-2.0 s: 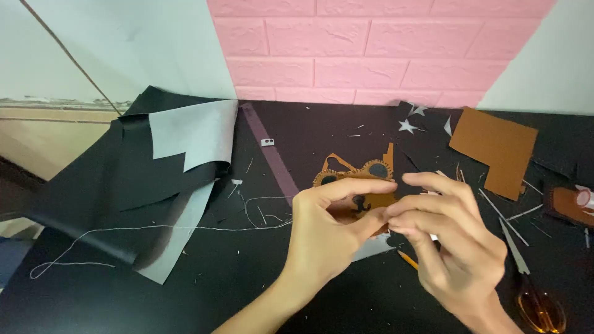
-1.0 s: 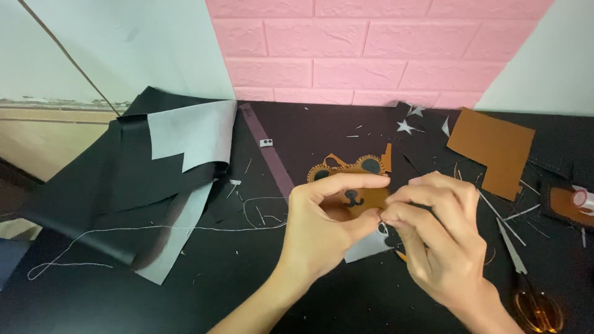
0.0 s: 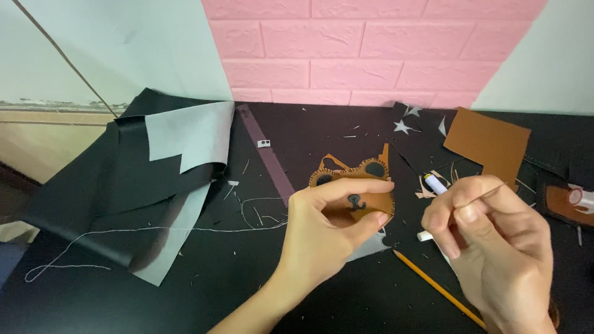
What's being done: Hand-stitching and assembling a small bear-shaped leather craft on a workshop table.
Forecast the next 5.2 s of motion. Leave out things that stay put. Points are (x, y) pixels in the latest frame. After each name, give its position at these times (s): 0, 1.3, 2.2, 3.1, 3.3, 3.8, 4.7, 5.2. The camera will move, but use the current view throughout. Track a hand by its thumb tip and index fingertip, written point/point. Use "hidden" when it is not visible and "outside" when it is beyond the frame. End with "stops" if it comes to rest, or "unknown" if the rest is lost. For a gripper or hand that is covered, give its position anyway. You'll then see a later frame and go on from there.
brown leather bear head: (355, 198) (340, 194) (347, 192) (356, 204) (357, 207) (357, 214) (356, 225) (354, 226)
sewing needle with dark thread: (484, 194) (383, 206) (460, 198) (415, 237) (410, 241) hidden hidden hidden
left hand: (389, 216)/(391, 190) (376, 197)/(381, 197) (384, 211)/(383, 183) (386, 233)/(388, 191) (387, 240)/(390, 193) (394, 257)/(394, 205) (402, 263)/(399, 220) (394, 258)/(401, 225)
right hand: (463, 206)/(451, 208) (418, 210)/(417, 204) (449, 204)/(441, 205) (425, 230)/(425, 228) (423, 236)/(417, 229) (421, 239)/(415, 246) (442, 246)/(415, 250) (445, 254)/(419, 251)

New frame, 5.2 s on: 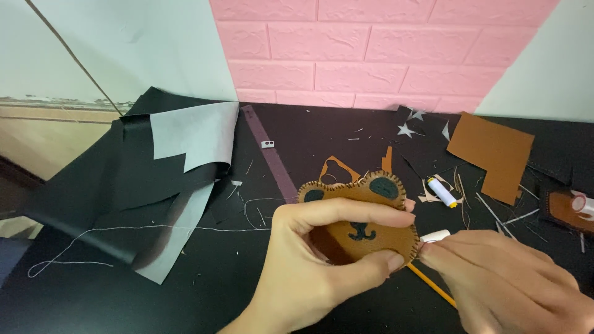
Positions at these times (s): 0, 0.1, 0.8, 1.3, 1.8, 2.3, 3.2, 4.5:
right hand: (448, 255)/(422, 251) (449, 263)/(425, 252) (466, 270)/(420, 261) (439, 242)/(420, 250) (447, 245)/(418, 250) (439, 253)/(414, 252) (450, 259)/(417, 258) (432, 240)/(423, 248)

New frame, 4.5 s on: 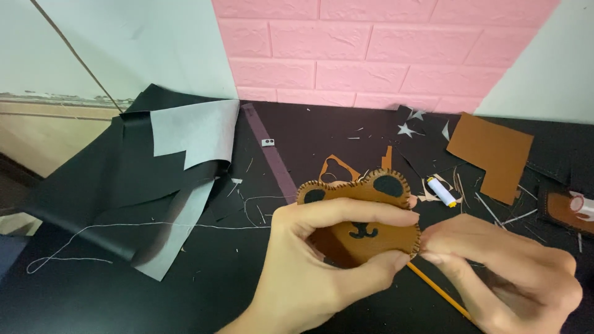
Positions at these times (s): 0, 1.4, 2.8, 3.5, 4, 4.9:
brown leather bear head: (361, 224) (364, 227) (382, 243) (389, 251) (396, 260) (388, 253)
left hand: (408, 252)/(413, 223) (404, 259)/(418, 226) (414, 298)/(429, 238) (412, 308)/(430, 246) (408, 312)/(436, 259) (413, 311)/(429, 255)
right hand: (434, 241)/(425, 249) (433, 257)/(417, 270) (457, 285)/(427, 308) (460, 319)/(418, 322) (443, 314)/(440, 331) (468, 310)/(421, 317)

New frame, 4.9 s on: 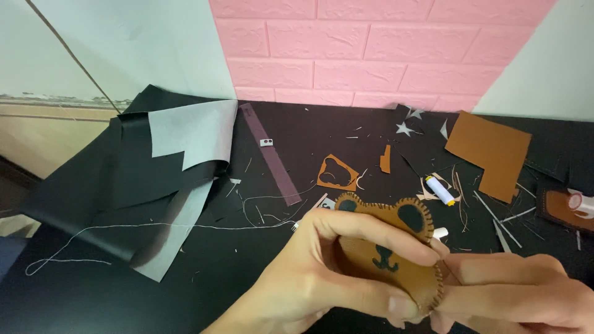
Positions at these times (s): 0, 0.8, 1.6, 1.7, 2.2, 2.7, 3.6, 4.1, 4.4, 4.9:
brown leather bear head: (386, 253) (374, 248) (362, 235) (363, 238) (366, 231) (364, 228) (367, 216) (363, 206) stops
left hand: (412, 312)/(428, 255) (413, 298)/(428, 254) (400, 269)/(417, 239) (402, 271)/(419, 237) (407, 273)/(415, 234) (403, 262)/(415, 230) (394, 241)/(413, 212) (396, 233)/(403, 203) (379, 226)/(394, 196) (393, 227)/(403, 196)
right hand: (467, 310)/(420, 317) (457, 299)/(422, 301) (432, 256)/(422, 279) (423, 255)/(413, 268) (423, 249)/(416, 266) (419, 252)/(424, 266) (403, 235)/(399, 234) (395, 228)/(391, 230) (422, 226)/(408, 228) (440, 201)/(445, 207)

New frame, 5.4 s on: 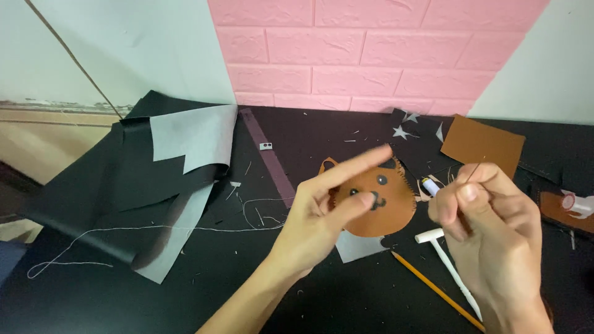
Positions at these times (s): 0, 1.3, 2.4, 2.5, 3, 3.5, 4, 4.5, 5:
brown leather bear head: (373, 196) (361, 195) (362, 214) (361, 217) (360, 231) (367, 249) (360, 243) stops
sewing needle with dark thread: (473, 173) (445, 171) (458, 186) (461, 191) hidden hidden hidden hidden (441, 284)
left hand: (373, 196)/(386, 153) (349, 195)/(368, 185) (388, 236)/(391, 199) (387, 224)/(389, 202) (394, 240)/(390, 217) (402, 258)/(402, 239) (395, 249)/(395, 225) stops
right hand: (462, 186)/(460, 186) (425, 169)/(424, 169) (442, 188)/(439, 188) (441, 194)/(439, 192) (465, 227)/(451, 227) (489, 244)/(471, 252) (458, 238)/(444, 252) (462, 237)/(445, 251) (470, 244)/(439, 253)

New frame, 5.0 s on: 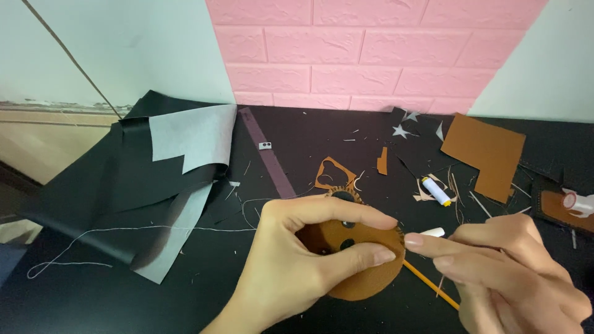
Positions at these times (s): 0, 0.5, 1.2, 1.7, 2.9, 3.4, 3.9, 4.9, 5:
brown leather bear head: (355, 244) (358, 242) (356, 239) (350, 234) (364, 255) (367, 258) (366, 254) (366, 259) (369, 263)
sewing needle with dark thread: (440, 285) (464, 240) (478, 244) hidden (422, 262) (422, 259) (418, 260) hidden hidden
left hand: (392, 252)/(391, 224) (395, 249)/(396, 222) (392, 248)/(392, 221) (387, 246)/(372, 205) (391, 262)/(366, 198) (394, 266)/(369, 208) (392, 265)/(366, 208) (396, 270)/(385, 204) (400, 278)/(387, 206)
right hand: (469, 244)/(438, 253) (453, 235)/(441, 234) (460, 237)/(451, 236) (501, 227)/(490, 232) (448, 245)/(423, 257) (448, 241)/(427, 253) (443, 239)/(426, 258) (431, 255)/(423, 281) (428, 255)/(434, 283)

